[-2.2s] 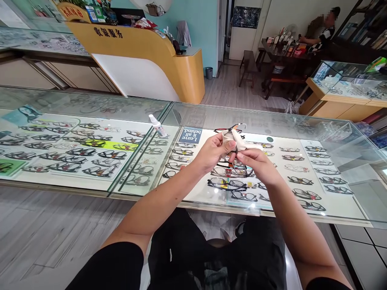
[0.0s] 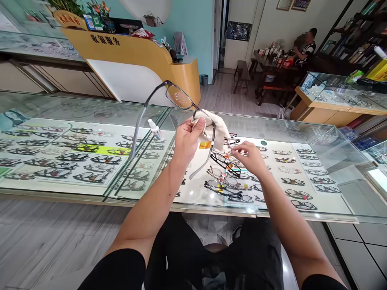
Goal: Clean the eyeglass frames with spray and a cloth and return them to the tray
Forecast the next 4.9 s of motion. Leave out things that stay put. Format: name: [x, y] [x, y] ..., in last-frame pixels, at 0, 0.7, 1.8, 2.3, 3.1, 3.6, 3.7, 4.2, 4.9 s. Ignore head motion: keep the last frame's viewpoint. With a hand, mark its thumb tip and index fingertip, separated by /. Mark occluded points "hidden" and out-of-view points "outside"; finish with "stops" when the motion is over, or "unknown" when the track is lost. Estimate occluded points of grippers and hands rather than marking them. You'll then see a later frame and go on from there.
gray-framed eyeglasses: [195, 109] [197, 107] [240, 146] [239, 144] [237, 144] [241, 142] [244, 140] [237, 151] [231, 156]
cream cleaning cloth: [214, 128] [212, 126] [242, 166] [243, 164] [242, 164] [240, 163] [238, 158] [228, 142] [227, 146]
left hand: [206, 120]/[207, 125] [207, 118]/[206, 124] [244, 152]/[243, 152] [245, 170]/[247, 148] [245, 160]/[244, 148] [243, 152]/[235, 158] [239, 147]/[235, 154] [227, 135]/[230, 140] [236, 149]/[229, 148]
right hand: [233, 150]/[232, 152] [227, 156]/[225, 158] [240, 145]/[233, 148] [240, 144]/[235, 149] [240, 143]/[233, 146] [245, 139]/[236, 143] [250, 137]/[241, 141] [242, 147]/[236, 157] [232, 154]/[229, 163]

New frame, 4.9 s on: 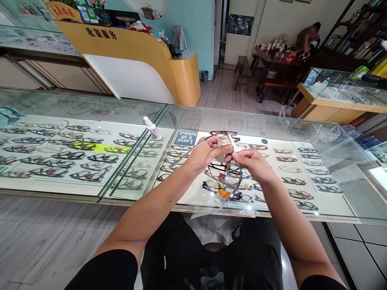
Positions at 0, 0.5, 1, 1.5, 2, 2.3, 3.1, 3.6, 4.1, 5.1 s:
gray-framed eyeglasses: [230, 156] [234, 156] [236, 154] [233, 152] [238, 151] [234, 152] [233, 153] [227, 155] [225, 159] [243, 143]
cream cleaning cloth: [226, 146] [227, 147] [230, 148] [225, 146] [230, 144] [226, 145] [225, 145] [226, 150] [227, 170] [237, 153]
left hand: [235, 149]/[229, 148] [235, 157]/[231, 153] [232, 143]/[227, 150] [237, 154]/[229, 149] [232, 144]/[231, 143] [235, 156]/[231, 147] [234, 158]/[228, 150] [232, 147]/[221, 151] [233, 152]/[229, 159] [242, 161]/[237, 160]
right hand: [231, 154]/[228, 164] [233, 154]/[231, 164] [236, 151]/[234, 162] [234, 152]/[232, 163] [240, 147]/[236, 159] [234, 151]/[232, 162] [234, 152]/[231, 163] [238, 157]/[230, 152] [234, 164]/[223, 164] [246, 145]/[246, 147]

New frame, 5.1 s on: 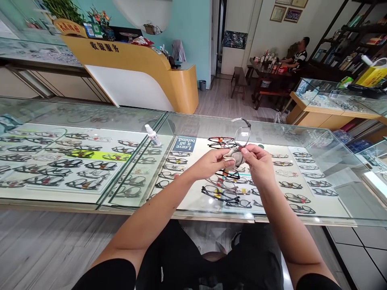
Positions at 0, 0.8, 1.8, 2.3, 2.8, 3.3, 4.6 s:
gray-framed eyeglasses: [239, 148] [238, 150] [240, 147] [241, 148] [258, 137] [257, 137] [236, 157]
cream cleaning cloth: [234, 157] [232, 162] [233, 156] [232, 158] [206, 134] [189, 141] hidden
left hand: [239, 165]/[234, 164] [239, 155]/[230, 164] [241, 166]/[237, 157] [237, 153]/[237, 157] [200, 124]/[200, 125] [189, 141]/[188, 143] [187, 153]/[193, 148]
right hand: [242, 150]/[243, 151] [239, 153]/[241, 154] [242, 151]/[243, 154] [243, 151]/[244, 152] [259, 140]/[258, 143] [259, 138]/[255, 139] [291, 171]/[275, 158]

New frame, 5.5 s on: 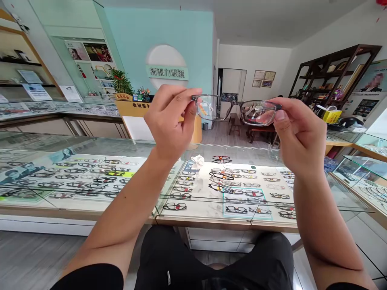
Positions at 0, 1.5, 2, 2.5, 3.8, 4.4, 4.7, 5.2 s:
gray-framed eyeglasses: [237, 109] [238, 97] [230, 103] [226, 142] [225, 154] [220, 153] stops
left hand: [197, 103]/[200, 91] [196, 91]/[201, 81] [196, 99]/[201, 92] [212, 141]/[214, 138] [212, 151]/[212, 153] [219, 151]/[218, 157] [218, 151]/[216, 156] [221, 154]/[218, 158]
right hand: [278, 113]/[264, 105] [279, 99]/[263, 89] [260, 105]/[252, 97] [239, 141]/[236, 139] [235, 151]/[233, 153] [226, 160]/[223, 152] [220, 165]/[218, 156] [221, 164]/[219, 155]

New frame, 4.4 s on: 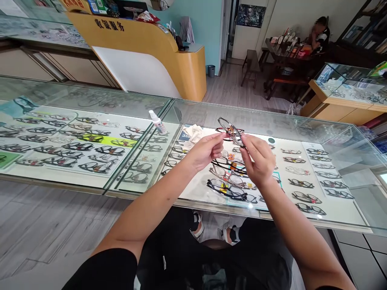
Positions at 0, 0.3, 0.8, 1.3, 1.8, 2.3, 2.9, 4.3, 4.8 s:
gray-framed eyeglasses: [232, 133] [223, 132] [231, 136] [234, 137] [236, 141] [243, 149] [236, 147] stops
left hand: [229, 132]/[226, 142] [227, 132]/[223, 138] [233, 139]/[226, 142] [227, 137]/[225, 138] [228, 139]/[228, 140] [229, 144]/[229, 144] [230, 136]/[230, 137] [236, 142]/[232, 143] [235, 140]/[231, 139]
right hand: [242, 151]/[238, 137] [229, 158]/[226, 143] [230, 155]/[229, 138] [246, 142]/[241, 138] [262, 133]/[257, 134] [262, 131]/[258, 134] [265, 127]/[261, 137] [240, 142]/[239, 143] [237, 144]/[235, 147]

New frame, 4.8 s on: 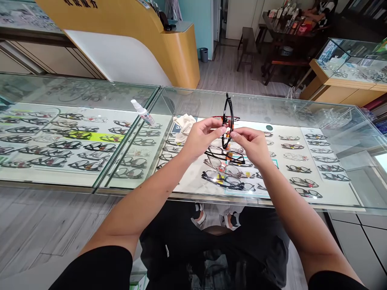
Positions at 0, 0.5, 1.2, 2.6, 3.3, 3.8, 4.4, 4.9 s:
black-framed eyeglasses: [227, 123] [227, 123] [231, 127] [228, 122] [204, 105] [232, 119] [252, 114] [257, 113]
small white spray bottle: [143, 112] [143, 112] [143, 112] [143, 112] [143, 112] [143, 112] [153, 112] [164, 111]
left hand: [228, 129]/[224, 128] [225, 128]/[221, 130] [230, 131]/[224, 133] [224, 124]/[220, 126] [204, 107]/[202, 110] [231, 130]/[229, 128] [156, 97]/[121, 78] unknown
right hand: [230, 133]/[229, 136] [258, 117]/[256, 119] [233, 134]/[237, 122] [237, 134]/[240, 120] [236, 133]/[237, 134] [224, 140]/[225, 127] [242, 129]/[239, 120] [249, 126]/[246, 120]

